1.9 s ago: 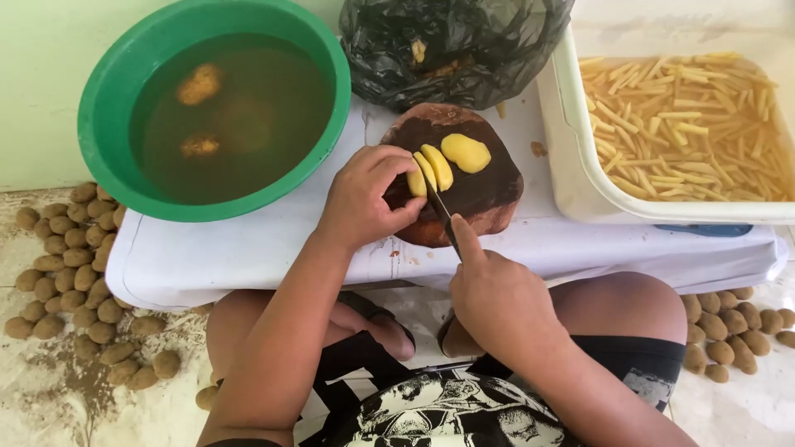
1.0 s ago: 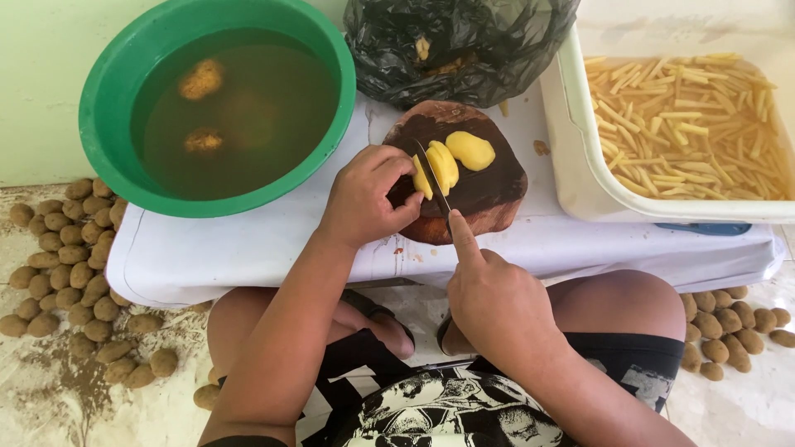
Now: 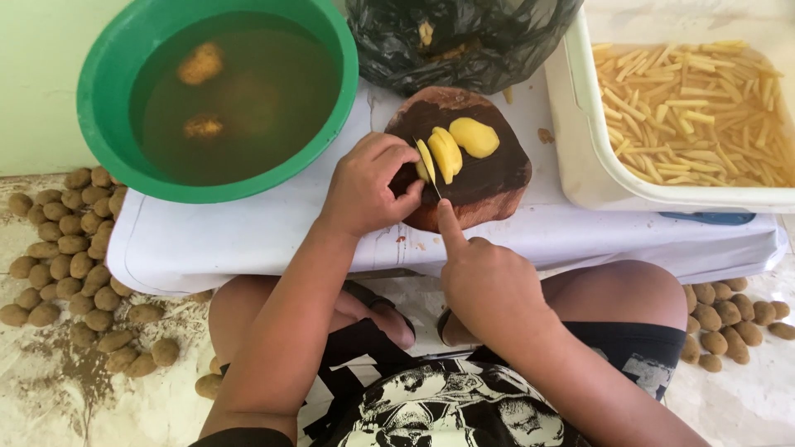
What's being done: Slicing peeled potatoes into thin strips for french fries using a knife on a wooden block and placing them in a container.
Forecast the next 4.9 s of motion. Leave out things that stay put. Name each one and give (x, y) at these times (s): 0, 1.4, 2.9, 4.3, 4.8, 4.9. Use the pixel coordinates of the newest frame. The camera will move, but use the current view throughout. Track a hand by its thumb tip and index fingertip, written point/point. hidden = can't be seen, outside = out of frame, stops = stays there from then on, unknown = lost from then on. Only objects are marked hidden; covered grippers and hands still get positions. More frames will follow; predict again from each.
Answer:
right hand: (460, 263)/(446, 203) (472, 258)/(462, 199) (479, 255)/(470, 199) (479, 257)/(471, 203) (473, 258)/(462, 203) (473, 256)/(464, 202)

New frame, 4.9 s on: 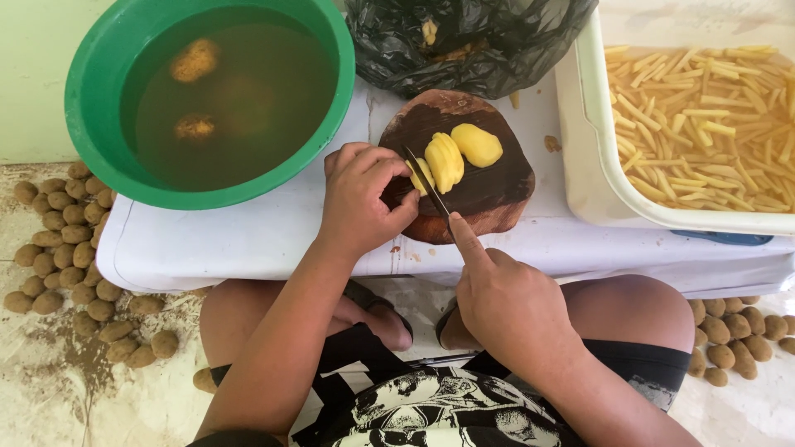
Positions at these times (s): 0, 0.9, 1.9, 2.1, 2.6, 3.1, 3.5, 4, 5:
black-handled knife: (443, 210) (439, 209) (469, 208) (470, 209) (476, 210) (475, 209) (482, 211) (490, 210) (532, 201)
potato slice cut into strips: (421, 178) (418, 176) (418, 175) (418, 175) (416, 179) (416, 181) (414, 187) (405, 192) (446, 110)
left hand: (414, 193)/(408, 177) (410, 191)/(405, 176) (412, 197)/(413, 162) (414, 197)/(418, 168) (423, 205)/(418, 172) (423, 201)/(419, 171) (395, 208)/(429, 172) (397, 194)/(397, 195) (424, 133)/(438, 131)
right hand: (471, 272)/(464, 215) (475, 276)/(457, 215) (498, 281)/(500, 215) (501, 283)/(502, 216) (505, 282)/(508, 215) (506, 280)/(507, 217) (511, 282)/(518, 219) (522, 283)/(520, 217) (556, 275)/(564, 213)

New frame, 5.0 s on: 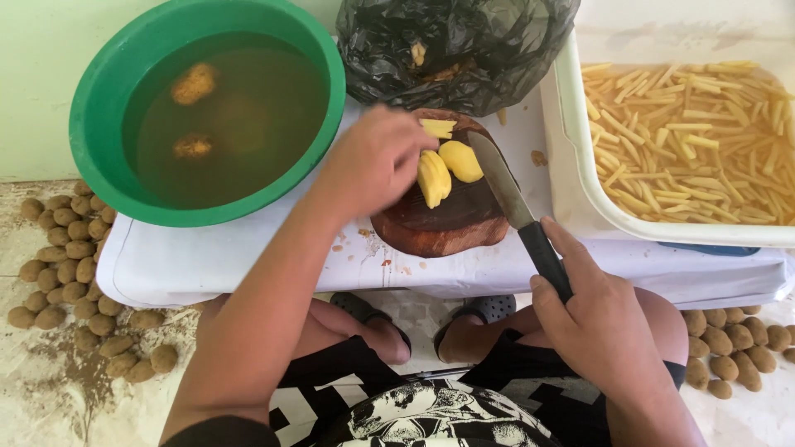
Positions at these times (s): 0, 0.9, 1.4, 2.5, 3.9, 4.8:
black-handled knife: (519, 216) (496, 226) (492, 227) (440, 228) (438, 229) (432, 225)
potato slice cut into strips: (429, 181) (416, 189) (422, 181) (407, 193) stops
left hand: (414, 151)/(427, 149) (409, 207)/(433, 175) (418, 180)/(422, 171) (404, 217)/(400, 193) (407, 214)/(399, 189) (403, 212)/(396, 188)
right hand: (543, 289)/(551, 228) (524, 297)/(527, 234) (522, 297)/(524, 236) (466, 284)/(462, 231) (465, 285)/(461, 232) (463, 292)/(449, 230)

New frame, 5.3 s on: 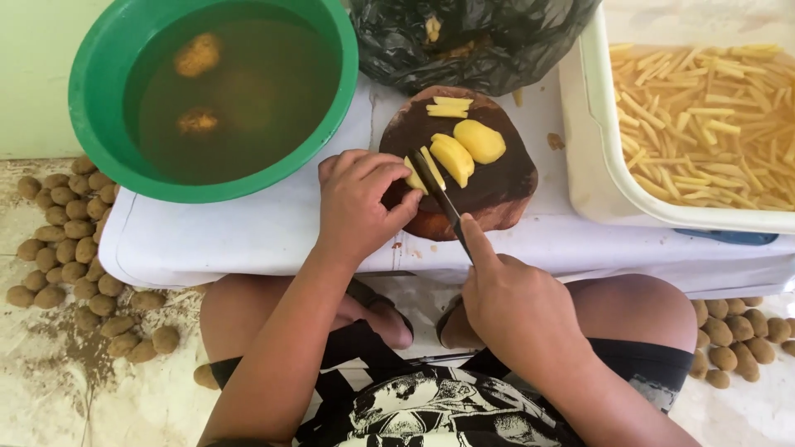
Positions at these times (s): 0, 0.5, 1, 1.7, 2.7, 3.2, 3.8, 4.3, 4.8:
black-handled knife: (450, 211) (443, 211) (446, 211) (512, 220) (531, 229) (541, 230) stops
potato slice cut into strips: (421, 173) (421, 172) (424, 170) (427, 172) (426, 177) (417, 166) (457, 90) (459, 112) (457, 113)
left hand: (416, 193)/(410, 175) (413, 194)/(407, 177) (411, 188)/(409, 173) (416, 187)/(424, 155) (403, 179)/(409, 168) (397, 175)/(416, 164) (445, 99)/(456, 86) (417, 119)/(450, 114) (439, 117)/(455, 96)
right hand: (477, 275)/(477, 219) (471, 271)/(464, 216) (473, 272)/(473, 210) (538, 292)/(548, 231) (557, 297)/(564, 239) (567, 300)/(573, 243) stops

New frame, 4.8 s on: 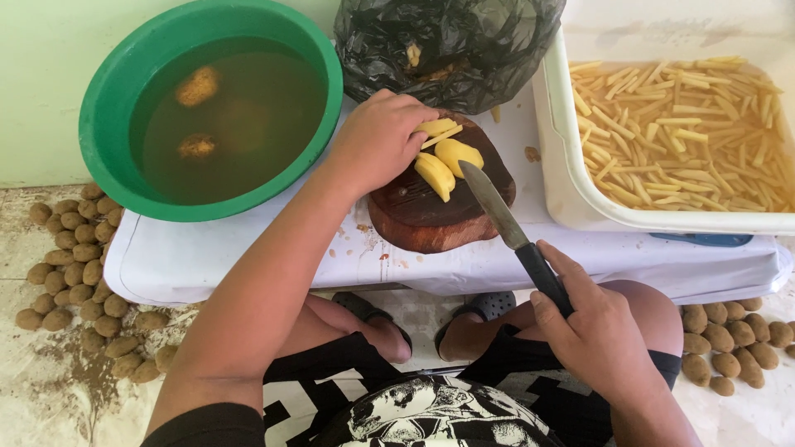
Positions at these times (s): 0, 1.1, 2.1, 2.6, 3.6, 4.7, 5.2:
black-handled knife: (515, 237) (523, 238) (463, 227) (438, 221) (444, 224) (438, 229) (445, 228)
peeled potato slice: (432, 179) (432, 179) (411, 187) stops
left hand: (420, 135)/(434, 115) (421, 163)/(435, 155) (418, 208)/(401, 176) (417, 212)/(403, 180) stops
right hand: (543, 303)/(547, 248) (546, 303)/(554, 251) (497, 284)/(495, 235) (469, 276)/(455, 228) (473, 283)/(466, 236) (469, 290)/(455, 235) (475, 289)/(471, 240)

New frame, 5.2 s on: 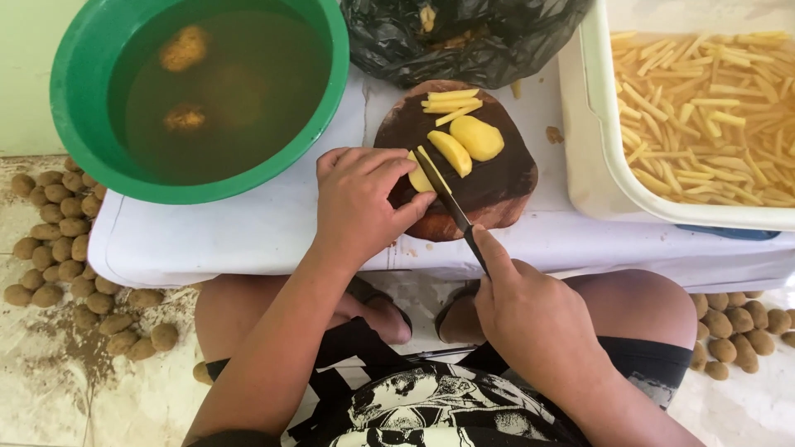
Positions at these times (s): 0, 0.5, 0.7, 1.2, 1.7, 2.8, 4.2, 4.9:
black-handled knife: (458, 216) (452, 206) (451, 210) (453, 206) (454, 204) (451, 206) (460, 208) (474, 208)
left hand: (428, 193)/(415, 167) (427, 193)/(409, 164) (427, 193)/(409, 166) (425, 194)/(409, 167) (423, 194)/(410, 167) (423, 196)/(410, 167) (423, 193)/(392, 148) (425, 204)/(406, 164)
right hand: (491, 283)/(487, 230) (488, 276)/(484, 223) (488, 275)/(482, 224) (491, 277)/(486, 223) (489, 274)/(484, 220) (488, 276)/(483, 224) (506, 279)/(474, 228) (510, 275)/(501, 221)

